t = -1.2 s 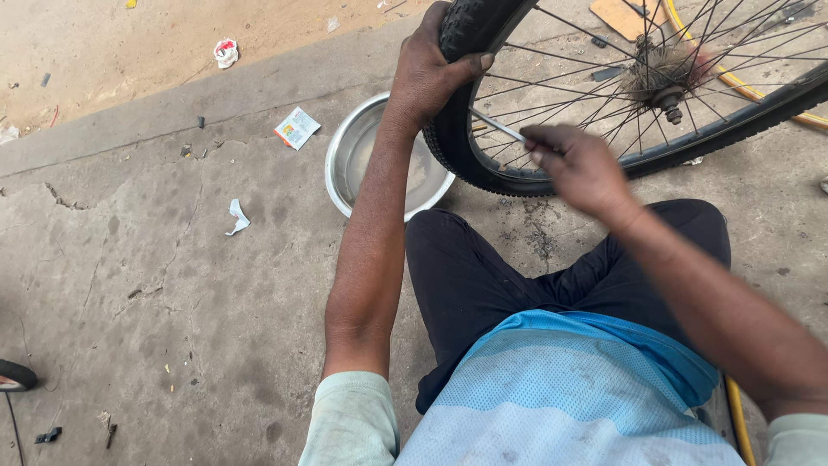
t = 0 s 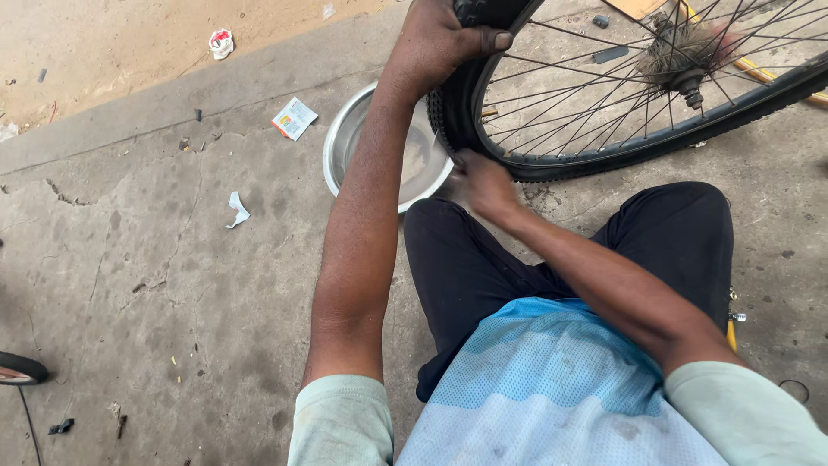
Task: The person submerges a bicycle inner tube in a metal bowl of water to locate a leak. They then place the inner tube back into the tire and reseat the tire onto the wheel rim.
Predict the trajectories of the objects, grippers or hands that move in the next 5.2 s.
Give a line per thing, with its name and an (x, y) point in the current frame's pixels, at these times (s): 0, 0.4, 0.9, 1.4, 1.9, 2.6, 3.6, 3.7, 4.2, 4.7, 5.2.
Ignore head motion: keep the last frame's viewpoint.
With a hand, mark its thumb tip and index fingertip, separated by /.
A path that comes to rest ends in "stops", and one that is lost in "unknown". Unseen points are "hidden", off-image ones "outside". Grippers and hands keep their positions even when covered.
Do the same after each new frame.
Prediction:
bicycle wheel with black tire: (673, 54) (671, 36) (684, 39) (699, 39) (714, 37) outside (768, 38) (746, 38) (713, 52) (715, 41) (780, 33)
red-handled screwdriver: (455, 159) (561, 156) (554, 127) (559, 125) (526, 156) (514, 116) (538, 176) (550, 153) (548, 112) (522, 140) (466, 123)
left hand: (511, 38)/(489, 7) (481, 60)/(438, 15) (489, 63)/(460, 29) (509, 48)/(481, 21) (515, 12)/(506, 17) outside (556, 26)/outside (533, 39)/outside (508, 66)/(486, 5) (509, 35)/outside (582, 17)/outside
right hand: (456, 176)/(459, 179) (570, 168)/(574, 160) (572, 123)/(578, 121) (574, 121)/(574, 113) (524, 174)/(524, 168) (456, 130)/(458, 130) (554, 192)/(551, 188) (557, 168)/(565, 169) (569, 118)/(568, 108) (522, 160)/(519, 151) (443, 151)/(444, 142)

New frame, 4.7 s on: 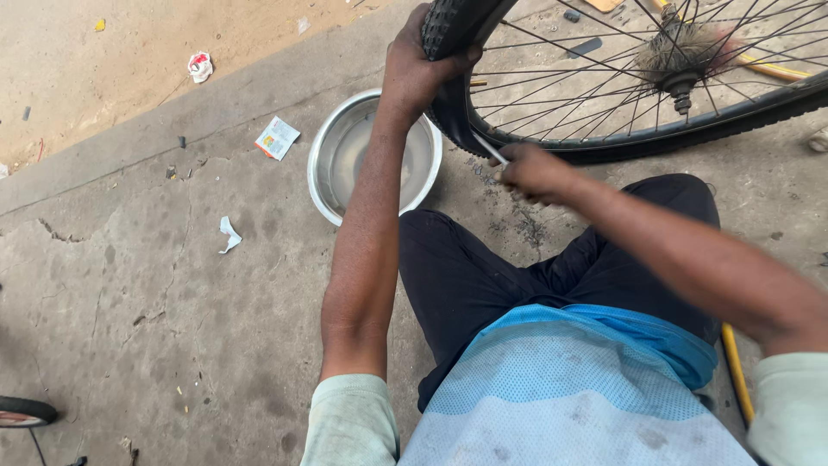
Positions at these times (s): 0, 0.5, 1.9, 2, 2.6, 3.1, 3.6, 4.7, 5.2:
bicycle wheel with black tire: (670, 54) (729, 45) (665, 90) (671, 88) (675, 89) (696, 90) (665, 71) (653, 48) (660, 55)
red-handled screwdriver: (498, 157) (443, 143) (513, 134) (514, 130) (500, 124) (437, 150) (423, 169) (564, 229) (564, 229)
yellow air hose with metal nozzle: (736, 373) (736, 373) (736, 373) (736, 373) (736, 373) (736, 373) (736, 373) (736, 373) outside
left hand: (473, 60)/(444, 10) (540, 41)/outside (484, 93)/(450, 31) (485, 93)/(450, 29) (484, 101)/(447, 33) (521, 95)/(501, 38) (488, 87)/(466, 50) (455, 132)/(430, 97) (468, 143)/(436, 89)
right hand: (500, 176)/(496, 167) (423, 172)/(424, 162) (516, 143)/(526, 137) (515, 139)/(525, 131) (506, 131)/(516, 126) (409, 165)/(388, 170) (399, 195)/(396, 197) outside (687, 288)/(703, 300)

